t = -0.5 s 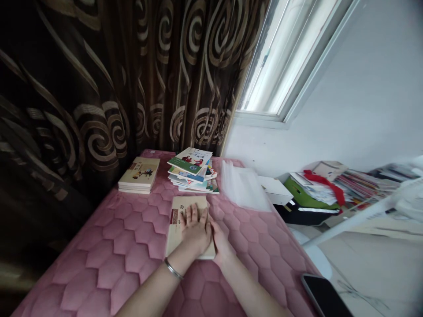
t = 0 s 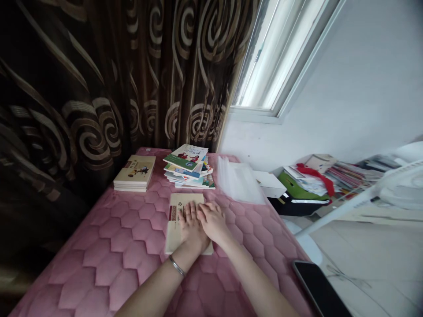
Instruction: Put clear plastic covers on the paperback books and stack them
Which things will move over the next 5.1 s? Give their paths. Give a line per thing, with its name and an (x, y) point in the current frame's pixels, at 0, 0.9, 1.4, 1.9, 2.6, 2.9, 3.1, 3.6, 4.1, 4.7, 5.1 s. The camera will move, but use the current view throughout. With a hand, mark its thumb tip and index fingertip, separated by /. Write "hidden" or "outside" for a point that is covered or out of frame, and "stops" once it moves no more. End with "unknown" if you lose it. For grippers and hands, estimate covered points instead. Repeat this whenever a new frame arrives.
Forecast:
beige illustrated paperback book: (188, 223) (190, 222) (189, 215) stops
left hand: (206, 225)/(200, 206) (178, 209)/(176, 209) (177, 202)/(176, 201) (171, 204)/(172, 194) (185, 220)/(190, 207) (176, 222)/(181, 215) (176, 233)/(184, 229) (184, 238)/(190, 234) (172, 238)/(176, 232) (170, 238)/(177, 232) (174, 239)/(177, 230)
right hand: (201, 211)/(199, 205) (204, 215)/(199, 207) (203, 210)/(201, 203) (202, 208)/(204, 203) (206, 217)/(201, 210) (206, 216)/(201, 211) (207, 216)/(202, 213) (186, 240)/(185, 238) (202, 238)/(198, 234) (210, 237)/(201, 231) (209, 240)/(201, 234)

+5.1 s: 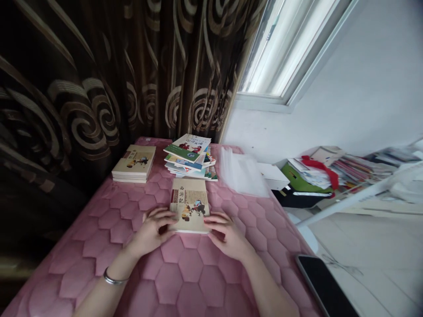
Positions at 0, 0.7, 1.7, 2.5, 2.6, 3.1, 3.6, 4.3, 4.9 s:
beige illustrated paperback book: (190, 204) (189, 204) (189, 205) (190, 205) (190, 205) (187, 210) (185, 214) (191, 200) (191, 199)
left hand: (174, 231)/(178, 223) (181, 231)/(185, 227) (170, 230)/(173, 227) (169, 231)/(172, 228) (168, 231)/(171, 228) (156, 221)/(164, 220) (153, 213)/(155, 207) (165, 202)/(165, 195) (166, 202)/(167, 200)
right hand: (210, 232)/(201, 226) (194, 230)/(191, 229) (209, 230)/(203, 229) (192, 182)/(195, 182) (192, 182)/(195, 182) (197, 186)/(202, 188) (210, 203)/(214, 211) (215, 200)/(216, 208) (215, 200)/(217, 209)

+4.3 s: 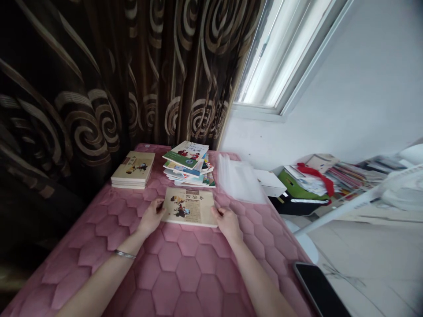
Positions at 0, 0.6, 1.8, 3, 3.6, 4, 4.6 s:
left hand: (164, 208)/(164, 202) (165, 208)/(166, 207) (167, 220)/(174, 216) (181, 224)/(182, 215) (171, 220)/(176, 214) (164, 220)/(170, 207) (178, 224)/(180, 215)
right hand: (214, 207)/(215, 215) (214, 207)/(216, 216) (205, 222)/(204, 223) (191, 224)/(189, 215) (199, 221)/(195, 220) (215, 222)/(206, 221) (214, 212)/(205, 206)

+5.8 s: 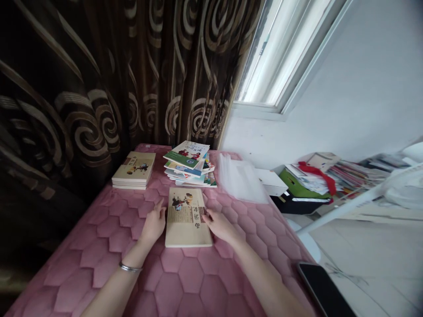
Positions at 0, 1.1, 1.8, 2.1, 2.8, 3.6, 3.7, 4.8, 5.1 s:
left hand: (162, 209)/(165, 199) (170, 214)/(173, 212) (183, 235)/(182, 230) (176, 234)/(179, 231) (169, 237)/(179, 224) (170, 234)/(181, 220) (168, 235)/(180, 219) (188, 242)/(189, 224) (184, 238)/(190, 222)
right hand: (204, 215)/(203, 214) (205, 211)/(203, 204) (185, 236)/(190, 230) (199, 234)/(199, 230) (208, 237)/(201, 231) (201, 234)/(192, 230) (204, 234)/(192, 229) (192, 190)/(191, 188) (187, 185)/(190, 186)

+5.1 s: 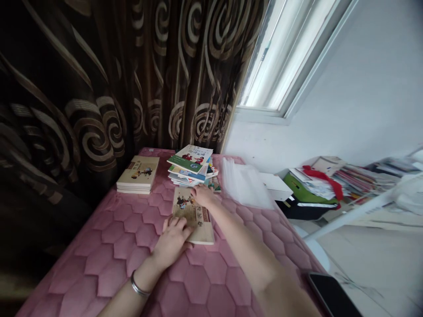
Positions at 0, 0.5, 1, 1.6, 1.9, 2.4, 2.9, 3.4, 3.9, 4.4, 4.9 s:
beige illustrated paperback book: (192, 214) (197, 224) (200, 220) (194, 211) stops
left hand: (190, 244)/(195, 228) (167, 230)/(176, 216) (166, 222)/(170, 222) (158, 215)/(167, 210) (162, 211)/(168, 207) (186, 229)/(191, 226) (174, 227)/(180, 224) (165, 228)/(175, 223) (187, 228)/(187, 224) (179, 227)/(187, 224) (165, 226)/(180, 227)
right hand: (192, 190)/(194, 190) (218, 206)/(223, 212) (227, 214)/(227, 223) (221, 211)/(221, 219) (222, 213)/(220, 215) (195, 231)/(198, 229) (212, 226)/(210, 229) (225, 227)/(218, 227) (198, 229)/(201, 225) (205, 227)/(200, 226) (222, 226)/(210, 226)

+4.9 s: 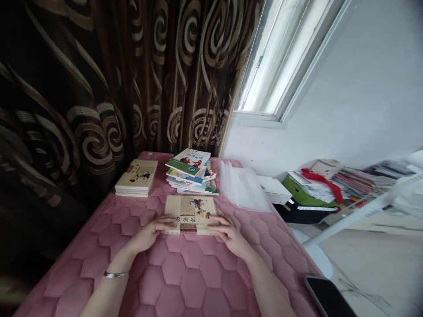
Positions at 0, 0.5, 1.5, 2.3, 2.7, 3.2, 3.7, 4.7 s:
beige illustrated paperback book: (191, 214) (191, 214) (189, 224) (191, 220) (191, 220) (191, 220) (191, 220) (196, 210)
left hand: (161, 229)/(176, 230) (176, 234)/(181, 225) (168, 222)/(170, 211) (177, 230)/(181, 229) (185, 251)/(188, 245) (179, 248)/(184, 245) (174, 253)/(178, 240) (183, 223)/(180, 215)
right hand: (219, 230)/(207, 229) (206, 201)/(202, 197) (205, 222)/(207, 227) (209, 224)/(209, 226) (193, 247)/(194, 243) (193, 251)/(191, 243) (210, 251)/(202, 242) unknown

